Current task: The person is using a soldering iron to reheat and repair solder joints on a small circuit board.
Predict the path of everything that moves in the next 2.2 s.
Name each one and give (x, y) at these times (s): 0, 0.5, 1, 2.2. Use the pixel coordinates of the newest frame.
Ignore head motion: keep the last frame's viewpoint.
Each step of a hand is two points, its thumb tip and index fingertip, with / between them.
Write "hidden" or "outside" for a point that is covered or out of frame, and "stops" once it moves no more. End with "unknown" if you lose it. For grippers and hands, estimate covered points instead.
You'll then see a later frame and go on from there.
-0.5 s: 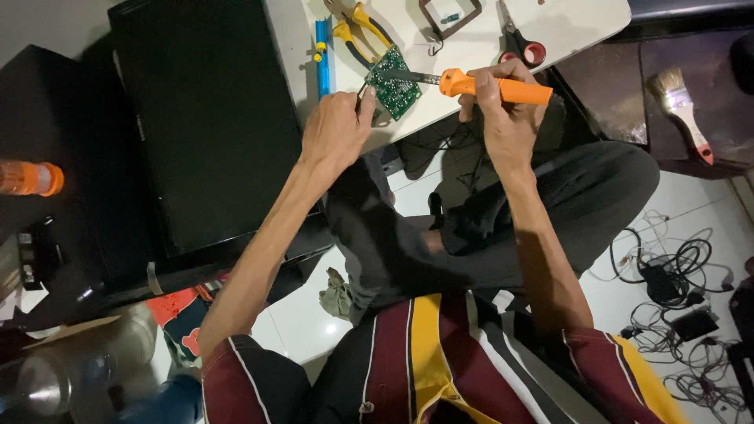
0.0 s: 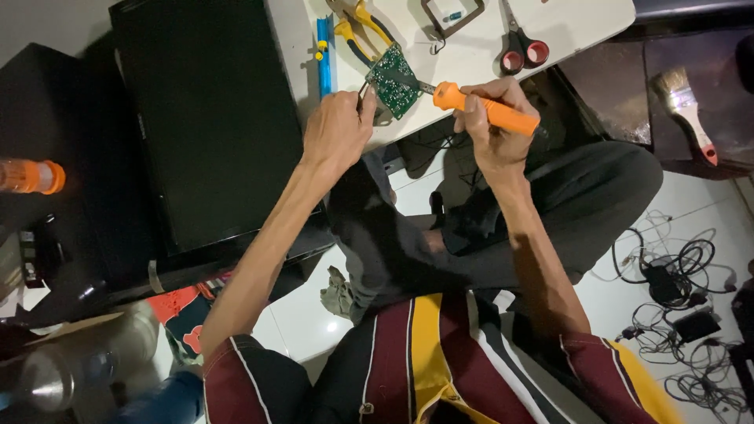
right hand: (466, 98)/(469, 94) (473, 103)/(464, 101) (488, 92)/(473, 91) (464, 95)/(461, 89)

